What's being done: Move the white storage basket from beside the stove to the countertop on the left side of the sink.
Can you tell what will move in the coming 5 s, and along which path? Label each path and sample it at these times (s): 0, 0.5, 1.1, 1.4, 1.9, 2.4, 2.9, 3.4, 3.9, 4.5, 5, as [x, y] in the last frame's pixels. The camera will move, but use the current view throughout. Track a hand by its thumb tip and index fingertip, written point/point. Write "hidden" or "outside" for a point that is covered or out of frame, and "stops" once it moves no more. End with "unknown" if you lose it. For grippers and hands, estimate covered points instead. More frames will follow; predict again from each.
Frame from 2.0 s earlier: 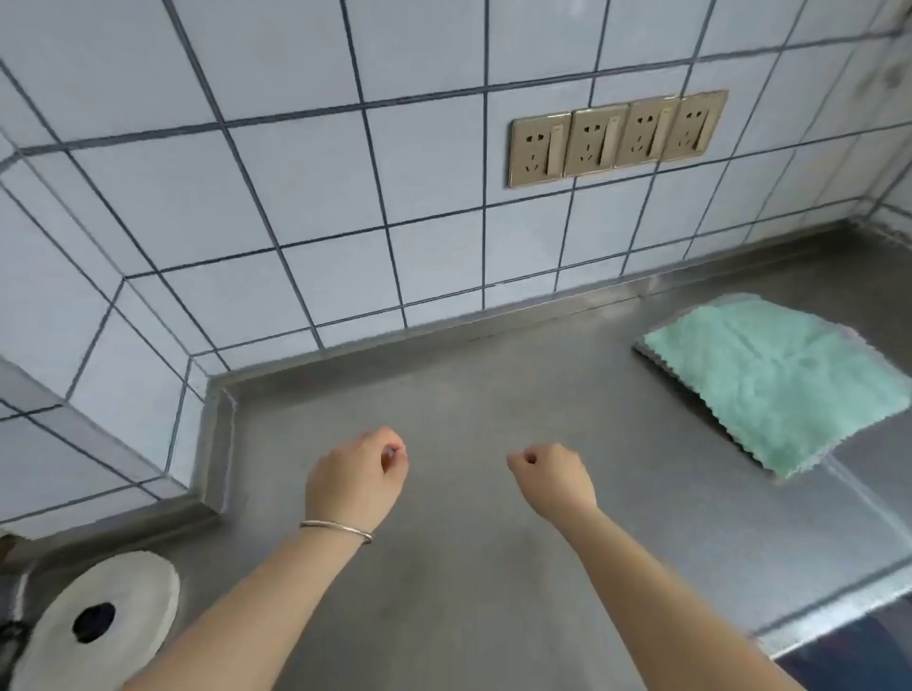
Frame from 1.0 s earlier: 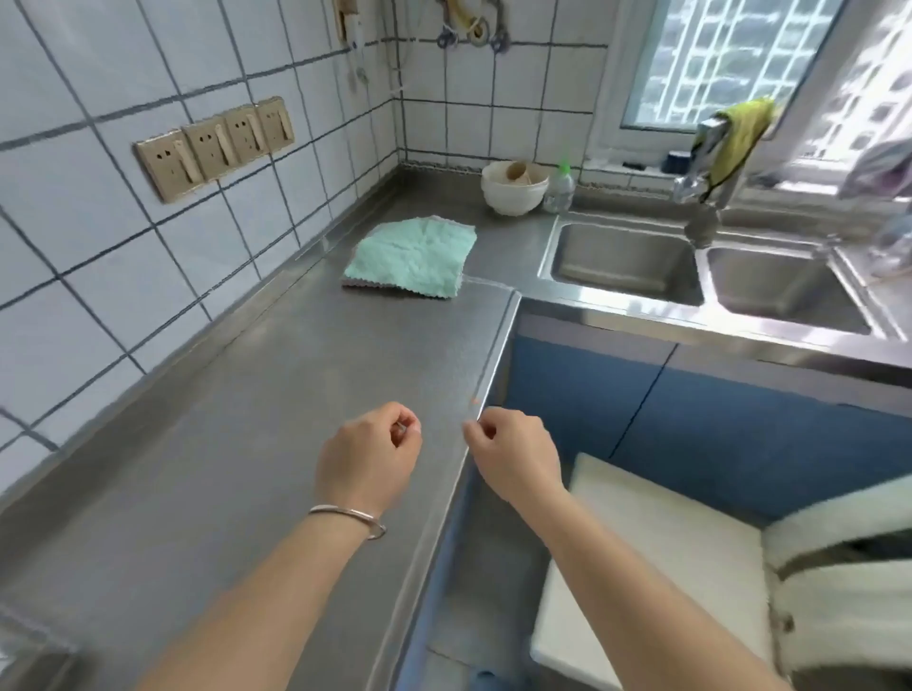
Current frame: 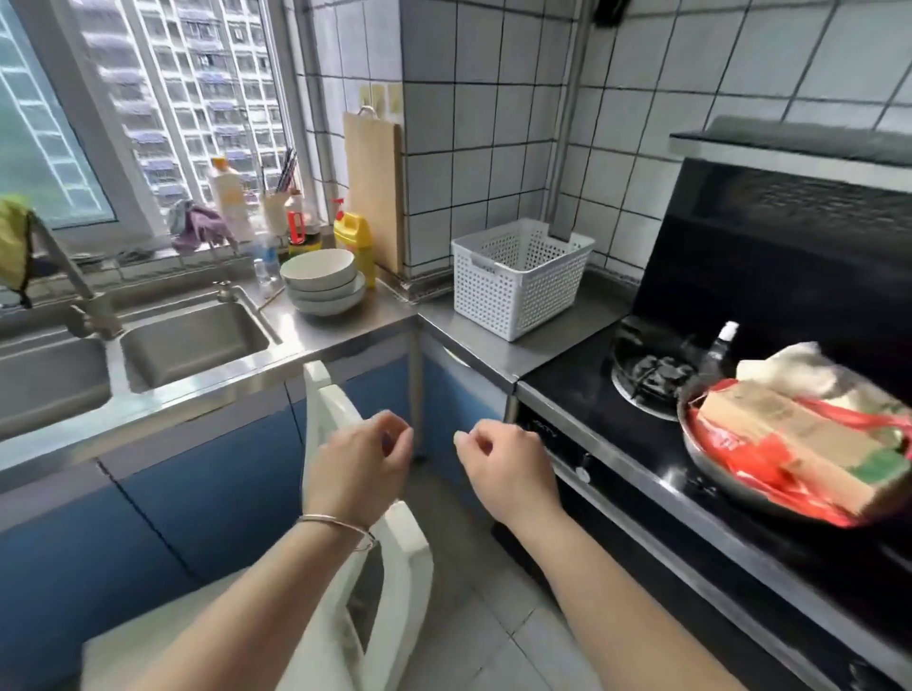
white perforated storage basket: [520, 278] [520, 278] [520, 278] [520, 278] [517, 282] [483, 254] [270, 254] outside hidden hidden hidden
left hand: [410, 421]/[412, 430] [503, 306]/[501, 311] [497, 242]/[487, 268] [480, 257]/[483, 271] [469, 263]/[476, 269] [405, 218]/[415, 228] [34, 198]/[46, 237] unknown
right hand: [460, 428]/[483, 466] [527, 314]/[536, 334] [553, 237]/[559, 246] [561, 225]/[561, 227] [552, 227]/[560, 237] [542, 196]/[547, 213] [386, 164]/[389, 178] outside outside unknown

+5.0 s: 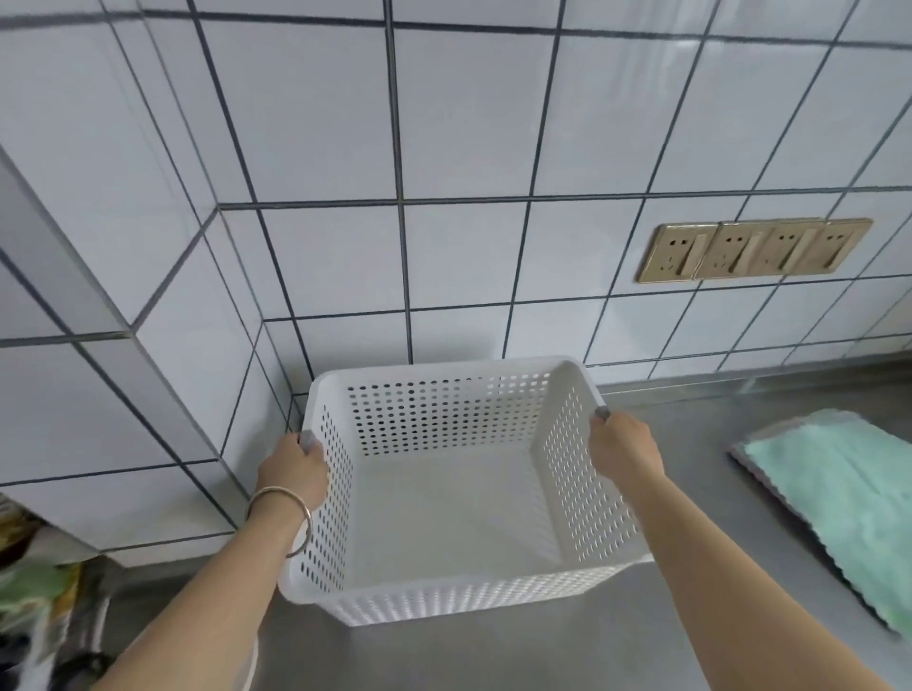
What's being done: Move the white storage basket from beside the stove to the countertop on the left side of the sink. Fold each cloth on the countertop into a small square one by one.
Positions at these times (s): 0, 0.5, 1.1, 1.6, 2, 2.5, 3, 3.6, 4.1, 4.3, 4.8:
white perforated storage basket: [456, 492] [444, 478] [433, 488] [398, 471] stops
green and pink cloth: [844, 499] [844, 499] [844, 499] [844, 499] [844, 499] [886, 508] outside [756, 478] [743, 553] [727, 603] [719, 633]
left hand: [305, 438]/[313, 454] [302, 430]/[310, 455] [341, 439]/[306, 422] [868, 505]/[840, 499] [848, 565]/[842, 556] [810, 549]/[821, 522] [831, 553]/[866, 537] [707, 448]/[713, 430] [736, 642]/[738, 622] outside unknown
right hand: [610, 417]/[596, 435] [594, 406]/[580, 410] [613, 386]/[622, 367] [881, 559]/[865, 548] [854, 635]/[880, 612] [868, 579]/[869, 580] outside outside/[911, 446] [907, 608]/[891, 599] outside outside

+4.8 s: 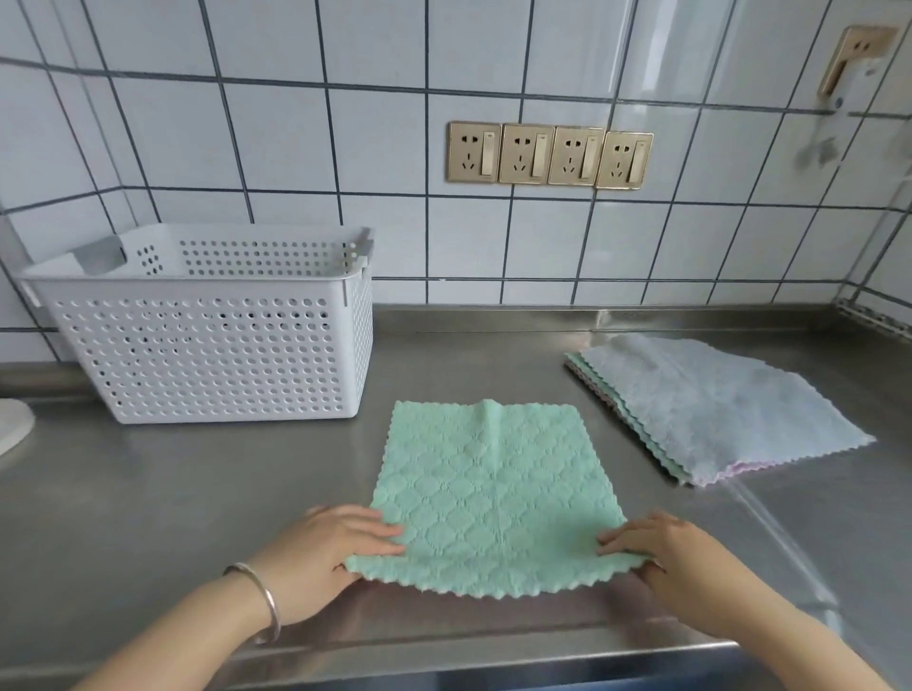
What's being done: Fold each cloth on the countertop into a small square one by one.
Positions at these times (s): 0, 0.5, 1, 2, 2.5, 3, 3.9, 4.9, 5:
green and pink cloth: [493, 494] [497, 486] [492, 485] [502, 484] [498, 481] [445, 462] [428, 472] [436, 404] [438, 384]
right hand: [629, 554]/[585, 540] [589, 452]/[597, 467] [591, 438]/[586, 439] [593, 492]/[632, 472] [576, 490]/[561, 473] [417, 493]/[393, 478] [481, 502]/[449, 453] [448, 436]/[446, 405] [447, 417]/[446, 388]

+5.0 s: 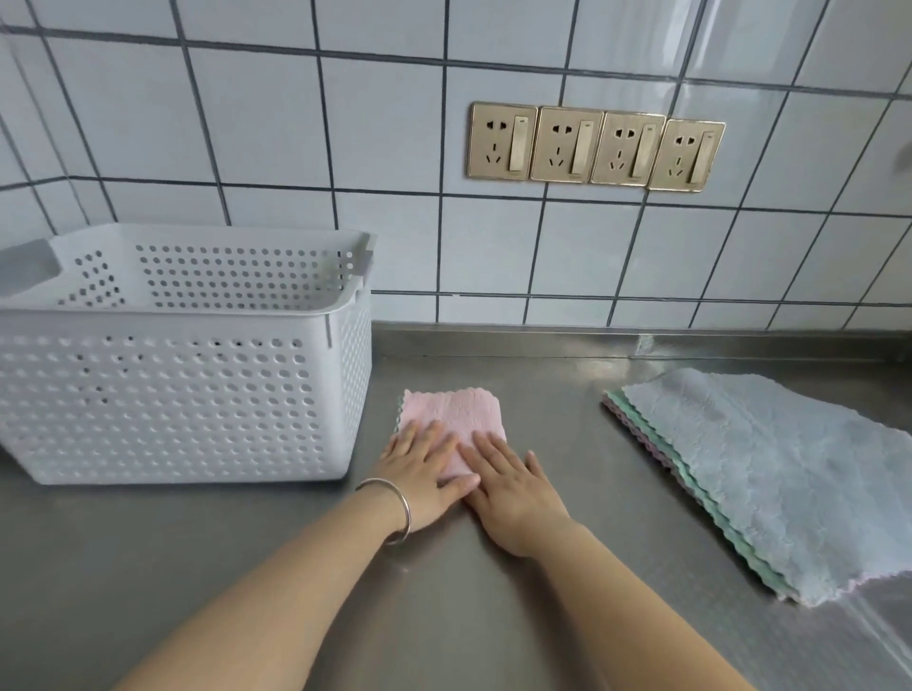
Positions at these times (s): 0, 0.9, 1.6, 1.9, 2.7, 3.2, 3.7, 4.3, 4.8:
green and pink cloth: [452, 432] [447, 406] stops
grey and purple cloth: [784, 474] [784, 474] [822, 462] [837, 462] [591, 325] [507, 527] outside [512, 622] [508, 617]
left hand: [472, 475]/[453, 427] [631, 468]/[623, 448] [674, 466]/[674, 437] [697, 450]/[743, 433] [495, 183]/[499, 188] [368, 642]/[374, 628] outside [352, 546]/[343, 575] [375, 542]/[361, 508]
right hand: [463, 479]/[462, 436] [721, 480]/[739, 476] [765, 479]/[753, 470] [763, 490]/[779, 462] [771, 254]/[745, 246] [677, 596]/[664, 596] outside [646, 575]/[657, 596] [641, 569]/[680, 533]

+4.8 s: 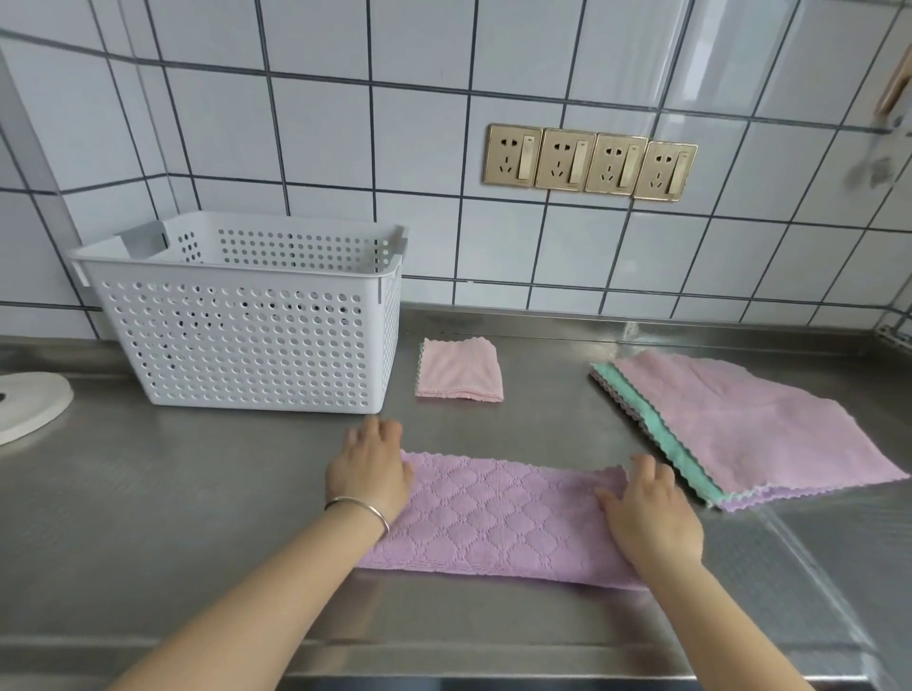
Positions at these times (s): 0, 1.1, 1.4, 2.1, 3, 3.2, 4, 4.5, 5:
grey and purple cloth: [502, 519] [482, 519] [440, 494] [431, 510] [442, 512] [440, 513] [474, 498] [551, 400] [543, 361]
left hand: [403, 453]/[392, 431] [539, 437]/[540, 470] [436, 427]/[436, 438] [392, 462]/[389, 474] [392, 469]/[391, 471] [382, 468]/[384, 458] [489, 537]/[447, 466] [554, 425]/[530, 388] [544, 383]/[525, 354]
right hand: [603, 481]/[636, 459] [517, 508]/[523, 444] [494, 537]/[474, 456] [496, 546]/[477, 474] [521, 565]/[482, 481] [520, 558]/[480, 484] [467, 553]/[481, 501] [552, 424]/[559, 403] [551, 385]/[553, 368]

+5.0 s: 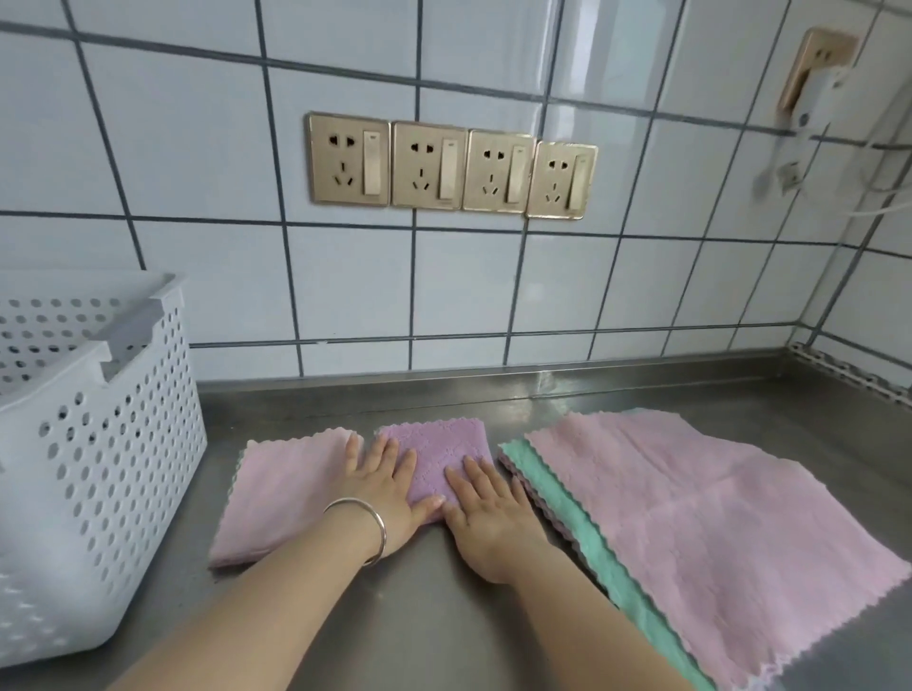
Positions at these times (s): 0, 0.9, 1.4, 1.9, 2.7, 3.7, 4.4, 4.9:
grey and purple cloth: [433, 459] [435, 481] stops
pink and green cloth: [712, 527] [750, 519] [756, 503] [467, 413] outside outside outside outside
left hand: [438, 490]/[411, 442] [668, 564]/[654, 508] [606, 469]/[655, 446] [310, 291]/[311, 289] outside outside outside outside/[187, 670]
right hand: [447, 495]/[451, 460] [745, 681]/[741, 647] [810, 550]/[856, 563] [569, 326]/[569, 344] outside outside outside outside

